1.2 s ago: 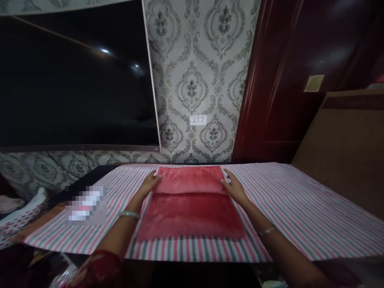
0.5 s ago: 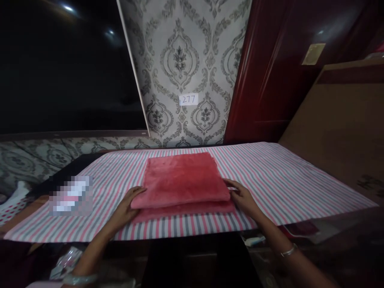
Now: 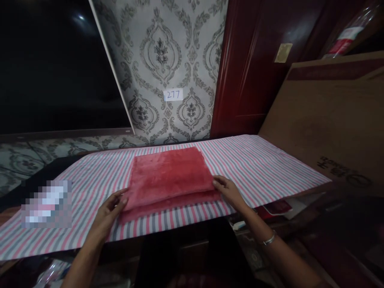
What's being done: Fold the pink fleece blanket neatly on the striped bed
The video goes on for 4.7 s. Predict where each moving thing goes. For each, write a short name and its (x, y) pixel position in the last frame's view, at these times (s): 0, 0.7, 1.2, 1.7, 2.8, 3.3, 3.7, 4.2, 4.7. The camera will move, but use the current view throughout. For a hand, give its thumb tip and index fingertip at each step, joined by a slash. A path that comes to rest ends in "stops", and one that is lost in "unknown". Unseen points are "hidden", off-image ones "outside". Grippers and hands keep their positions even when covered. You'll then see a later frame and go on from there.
left hand: (127, 197)/(127, 190) (130, 199)/(133, 198) (130, 198)/(131, 204) (131, 190)/(129, 188) (137, 171)/(133, 166) (135, 159)/(131, 159) unknown
right hand: (212, 182)/(209, 178) (206, 185)/(202, 182) (212, 186)/(210, 186) (211, 180)/(206, 174) (199, 162)/(200, 162) (196, 150)/(195, 152) (190, 147)/(191, 148) (194, 150)/(196, 148) (201, 160)/(202, 155)

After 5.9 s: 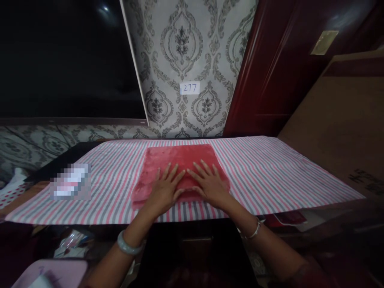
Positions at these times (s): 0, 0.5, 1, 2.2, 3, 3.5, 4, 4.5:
pink fleece blanket: (181, 171) (181, 171) (181, 171) (181, 173) (180, 175) (173, 157) (192, 140) (184, 173)
left hand: (180, 188)/(182, 172) (179, 194)/(182, 179) (165, 178)/(160, 166) (142, 188)/(137, 180) (139, 182)/(133, 175) (145, 178)/(142, 172) (143, 137)/(144, 136) (154, 173)/(154, 173)
right hand: (192, 187)/(188, 171) (193, 192)/(189, 180) (194, 174)/(194, 161) (192, 199)/(180, 184) (169, 202)/(159, 181) (171, 147)/(163, 131) unknown

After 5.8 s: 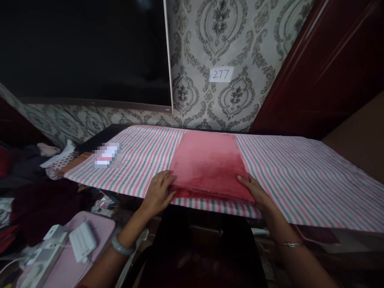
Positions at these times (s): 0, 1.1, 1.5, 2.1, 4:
left hand: (174, 188)/(176, 177) (170, 177)/(162, 165) (211, 193)/(223, 182) (215, 186)/(227, 174) (181, 152)/(182, 154)

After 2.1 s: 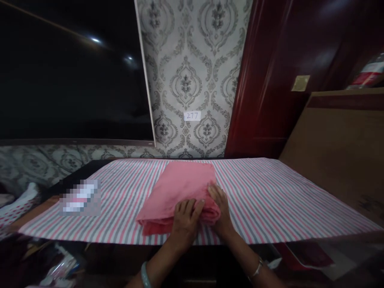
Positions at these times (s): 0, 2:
pink fleece blanket: (183, 192) (190, 198)
left hand: (194, 216)/(202, 201) (163, 185)/(165, 187)
right hand: (205, 208)/(207, 191) (214, 183)/(215, 182)

